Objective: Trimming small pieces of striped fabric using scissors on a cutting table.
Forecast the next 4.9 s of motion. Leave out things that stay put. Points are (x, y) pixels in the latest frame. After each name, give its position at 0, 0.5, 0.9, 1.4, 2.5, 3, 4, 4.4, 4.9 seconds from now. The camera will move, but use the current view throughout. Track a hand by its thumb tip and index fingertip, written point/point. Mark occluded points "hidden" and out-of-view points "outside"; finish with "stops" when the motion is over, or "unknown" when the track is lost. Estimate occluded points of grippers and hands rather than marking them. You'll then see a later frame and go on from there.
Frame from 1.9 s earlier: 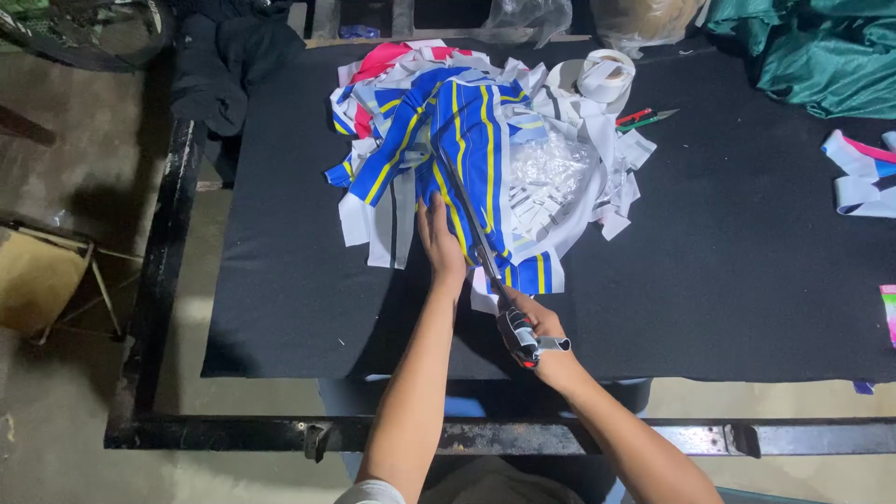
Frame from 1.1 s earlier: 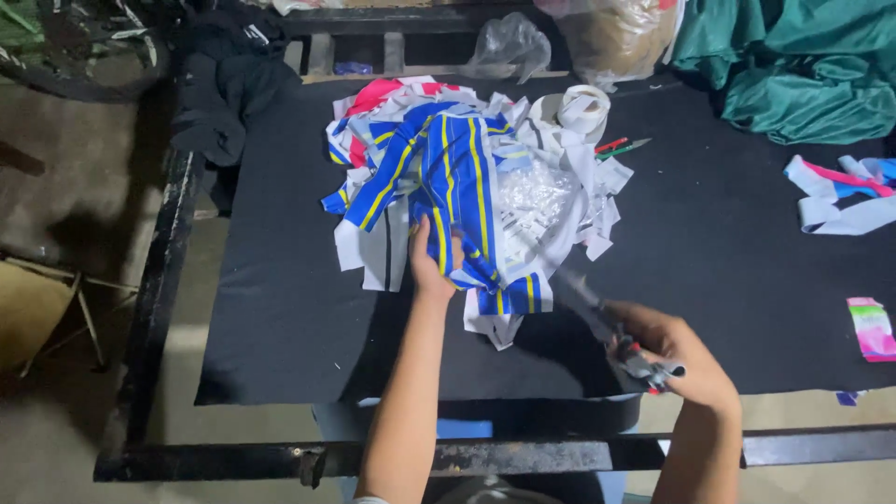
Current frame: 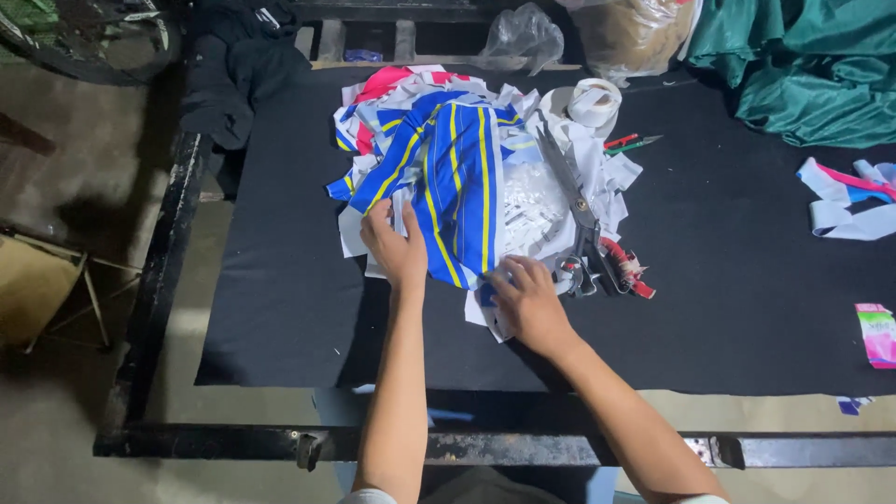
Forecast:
blue fabric piece with yellow stripes: (462, 196) (468, 196) (488, 218) (522, 271) (528, 216) (557, 114) (508, 214) (510, 216) (512, 220)
left hand: (407, 205)/(390, 203) (440, 237)/(425, 230) (431, 205)/(417, 201) (478, 307)/(471, 316) (476, 257)/(482, 214) (482, 117)/(473, 49) (469, 233)/(451, 226) (480, 270)/(457, 235) (477, 244)/(468, 256)
right hand: (496, 298)/(490, 277) (524, 272)/(539, 264) (521, 297)/(519, 293) (620, 355)/(595, 335) (595, 288)/(568, 275) (677, 90)/(653, 42) (556, 284)/(548, 290) (565, 322)/(561, 328) (591, 257)/(597, 264)

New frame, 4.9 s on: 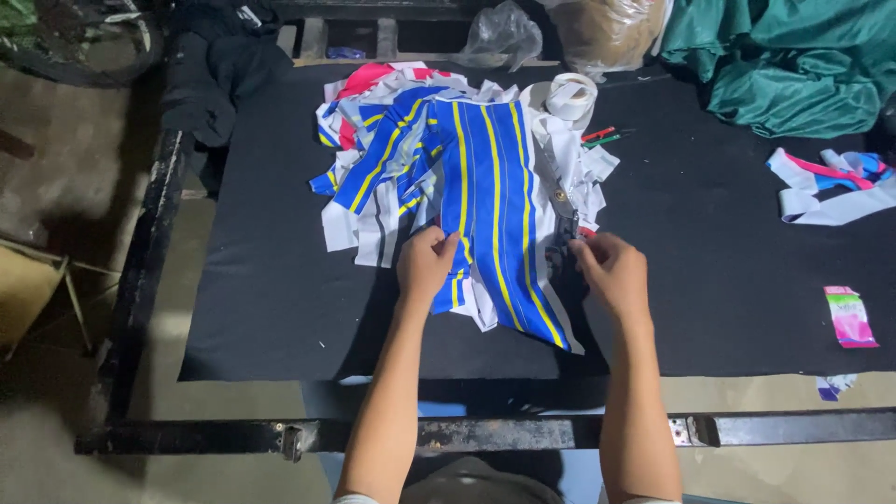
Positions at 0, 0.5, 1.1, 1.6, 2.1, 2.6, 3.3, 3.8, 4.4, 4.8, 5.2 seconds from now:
large tailor's scissors: (563, 204) (566, 206) (567, 212) (572, 204) (583, 194) (548, 248) (487, 326) (483, 329) (483, 295) (483, 309) (476, 288)
left hand: (459, 234)/(450, 247) (464, 219)/(449, 230) (463, 219)/(444, 213) (465, 210)/(452, 221) (456, 205)/(454, 217) (443, 203)/(451, 220) (448, 212)/(449, 204) (460, 216)/(451, 204) (467, 221)/(470, 212) (459, 218)/(458, 202) (459, 219)/(458, 204)
right hand: (569, 244)/(576, 252) (562, 261)/(579, 240) (568, 270)/(580, 250) (578, 260)/(593, 233) (571, 257)/(608, 227) (562, 277)/(546, 287) (515, 374)/(495, 401) (506, 366)/(485, 377) (488, 345)/(479, 342) (482, 356)/(476, 346) (496, 348)/(473, 343)

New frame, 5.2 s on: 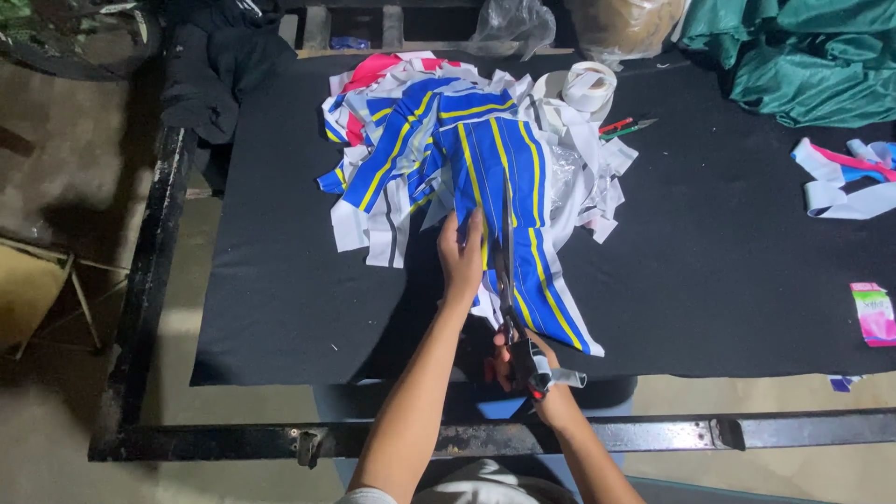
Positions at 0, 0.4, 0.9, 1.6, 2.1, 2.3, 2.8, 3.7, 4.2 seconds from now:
large tailor's scissors: (505, 298) (502, 283) (501, 287) (501, 288) (500, 287) (501, 287) (501, 288) (606, 291) (605, 206)
left hand: (477, 218)/(474, 201) (479, 218)/(472, 200) (474, 221)/(471, 203) (472, 220)/(465, 202) (473, 220)/(466, 203) (471, 221)/(463, 206) (470, 221)/(455, 208) (455, 204)/(438, 200) (445, 214)/(436, 209)
right hand: (520, 354)/(494, 347) (501, 343)/(494, 335) (502, 352)/(498, 338) (502, 351)/(499, 342) (503, 343)/(497, 342) (503, 345)/(498, 342) (507, 345)/(502, 349) (619, 363)/(610, 362) (598, 267)/(623, 240)

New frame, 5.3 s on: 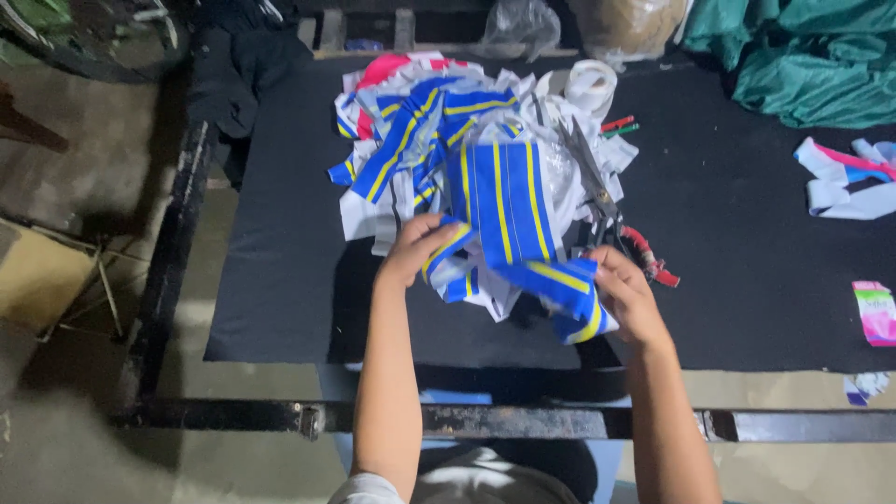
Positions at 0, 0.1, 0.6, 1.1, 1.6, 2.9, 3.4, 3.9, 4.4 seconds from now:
large tailor's scissors: (603, 202) (603, 202) (603, 202) (603, 202) (602, 201) (583, 218) (562, 228) (498, 309) (486, 290)
blue fabric piece with yellow stripes: (504, 224) (506, 241) (541, 27) (499, 192) (491, 207) stops
left hand: (468, 222)/(466, 230) (469, 228)/(464, 237) (477, 43)/(463, 22) (463, 209)/(461, 206) (468, 202)/(464, 218) (456, 189)/(458, 198) (443, 187)/(444, 184) (441, 191)/(443, 182) (440, 195)/(442, 187)
right hand: (596, 269)/(586, 268) (591, 264)/(580, 265) (662, 89)/(650, 99) (549, 248)/(543, 238) (598, 252)/(621, 236) (585, 256)/(579, 247) (569, 259)/(560, 274) (514, 361)/(505, 371) (491, 334)/(494, 342)

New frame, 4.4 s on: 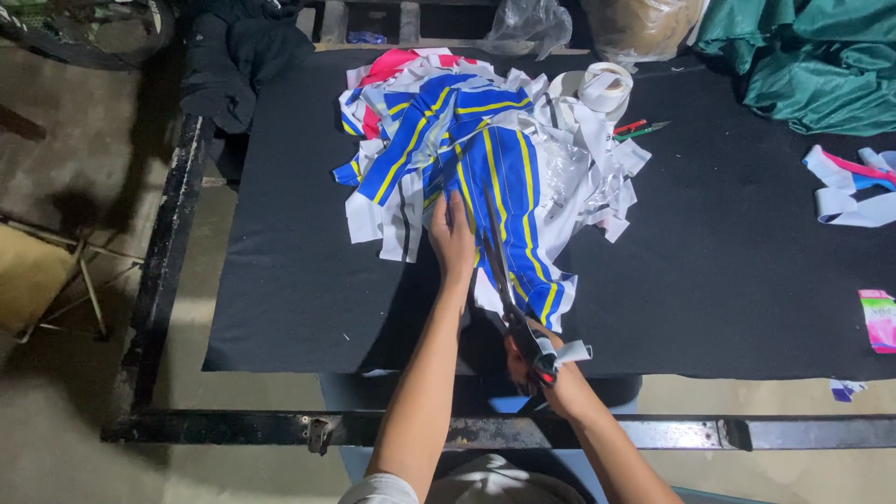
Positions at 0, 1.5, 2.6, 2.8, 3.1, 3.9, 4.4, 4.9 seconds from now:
large tailor's scissors: (508, 301) (494, 271) (497, 274) (497, 274) (498, 274) (497, 274) (501, 287) (606, 254)
right hand: (512, 346)/(514, 354) (500, 324)/(489, 306) (503, 320)/(495, 302) (500, 324)/(494, 306) (501, 323)/(496, 306) (498, 323)/(492, 305) (507, 335)/(499, 331) (598, 313)/(624, 273)

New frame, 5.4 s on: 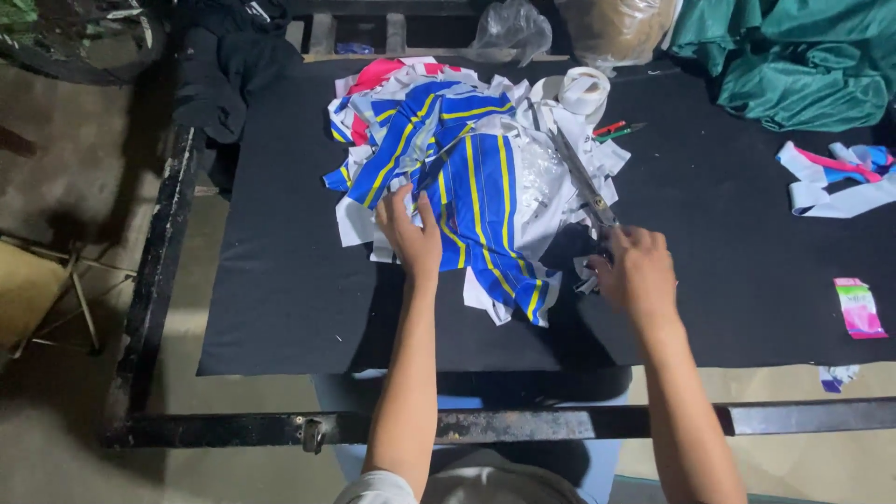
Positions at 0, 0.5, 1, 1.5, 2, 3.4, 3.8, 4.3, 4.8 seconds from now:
large tailor's scissors: (601, 210) (605, 219) (605, 219) (605, 219) (600, 214) (570, 238) (516, 301) (512, 312) (496, 285)
blue fabric piece with yellow stripes: (480, 217) (481, 216) (539, 227) (504, 183) (506, 221) (486, 217) (481, 222) stops
left hand: (422, 195)/(411, 186) (448, 266)/(447, 260) (441, 186)/(452, 173) (454, 267)/(460, 235) (472, 187)/(459, 195) (448, 163)/(434, 172) (419, 169)/(421, 163) (417, 168)/(421, 162) (410, 162)/(413, 171)
right hand: (591, 264)/(612, 229) (571, 294)/(561, 272) (656, 160)/(654, 155) (601, 288)/(600, 262) (602, 260)/(621, 243) (582, 282)/(562, 278) (533, 351)/(518, 348) (531, 361)/(508, 340) (515, 329)/(491, 294)

